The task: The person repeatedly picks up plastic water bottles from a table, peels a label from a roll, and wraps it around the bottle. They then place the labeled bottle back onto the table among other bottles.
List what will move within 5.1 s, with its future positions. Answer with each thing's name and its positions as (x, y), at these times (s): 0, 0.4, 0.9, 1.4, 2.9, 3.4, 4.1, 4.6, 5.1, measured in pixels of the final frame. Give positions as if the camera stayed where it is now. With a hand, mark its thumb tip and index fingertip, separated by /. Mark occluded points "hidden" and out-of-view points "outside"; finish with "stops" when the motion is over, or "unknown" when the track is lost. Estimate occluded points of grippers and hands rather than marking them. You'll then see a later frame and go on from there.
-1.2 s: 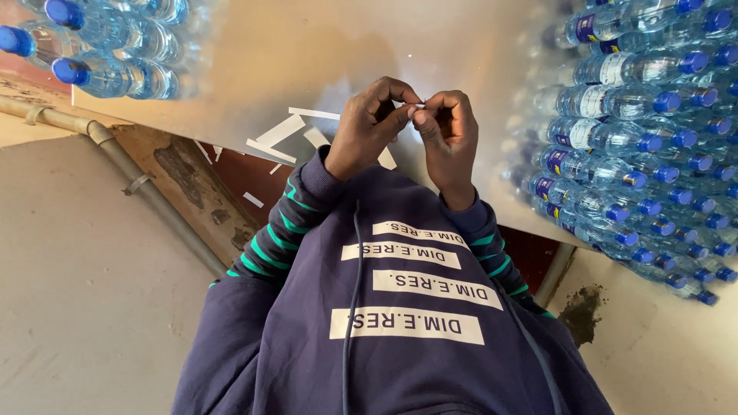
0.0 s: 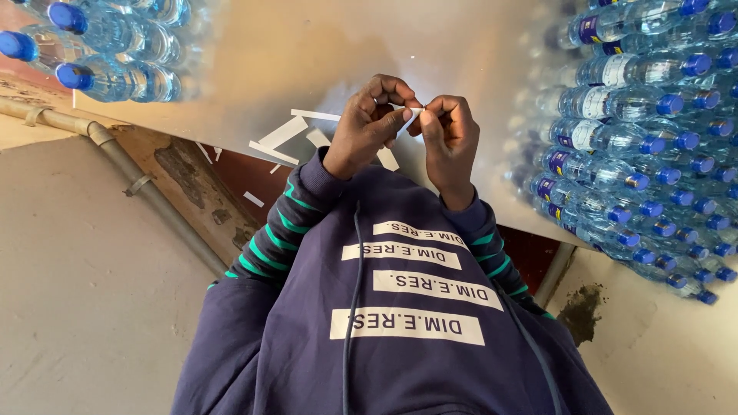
clear water bottle with blue cap: hidden hidden hidden hidden (370, 85) (366, 85) (383, 67) (405, 69) (436, 65)
purple and yellow label: (420, 110) (405, 103) (402, 54) (400, 108) (369, 117) (369, 117) (388, 94) (406, 110) (420, 95)
peeled white label backing: (413, 110) (356, 66) hidden hidden hidden hidden hidden hidden hidden
left hand: (411, 109)/(409, 98) (342, 66)/(335, 56) (367, 77)/(342, 37) unknown
right hand: (428, 112)/(427, 114) (422, 115)/(420, 120) (414, 83)/(425, 84) (430, 98)/(427, 98) (391, 104)/(391, 110) (391, 96)/(385, 96) (399, 94)/(371, 95) (414, 105)/(395, 102) (430, 106)/(441, 82)

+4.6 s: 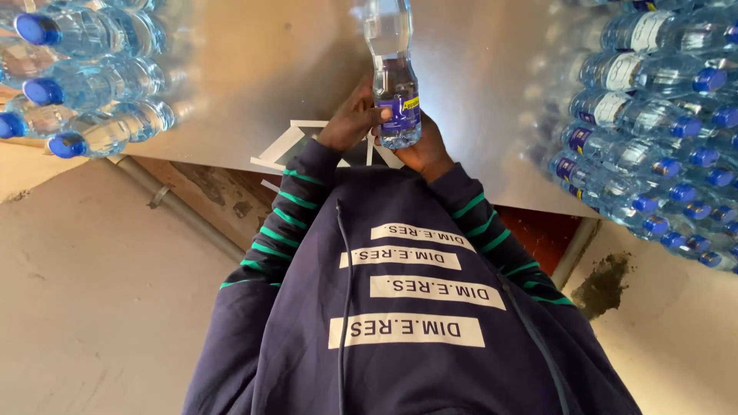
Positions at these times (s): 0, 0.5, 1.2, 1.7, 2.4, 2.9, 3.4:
clear water bottle with blue cap: (393, 69) (425, 66) (618, 25) hidden hidden hidden hidden
purple and yellow label: (399, 113) (411, 100) hidden hidden hidden hidden hidden
wide white paper strip: (281, 145) (281, 145) (281, 145) (266, 158) (284, 194) hidden hidden
wide white paper strip: hidden hidden hidden (329, 162) (311, 161) hidden hidden
wide white paper strip: (389, 156) (389, 156) (389, 156) (389, 156) (339, 161) hidden hidden
narrow white paper strip: (370, 151) (370, 151) (370, 151) (370, 151) (320, 154) hidden hidden
left hand: (392, 115)/(399, 72) (418, 135)/(401, 68) (371, 134)/(368, 89) (341, 168)/(316, 117) (329, 178)/(332, 172) (294, 164)/(273, 151) (361, 189)/(366, 173)
right hand: (409, 103)/(389, 100) (421, 117)/(433, 83) (592, 20)/(620, 34) (408, 134)/(413, 115) (365, 153)/(365, 128) (339, 187)/(327, 162) (604, 147)/(632, 91)

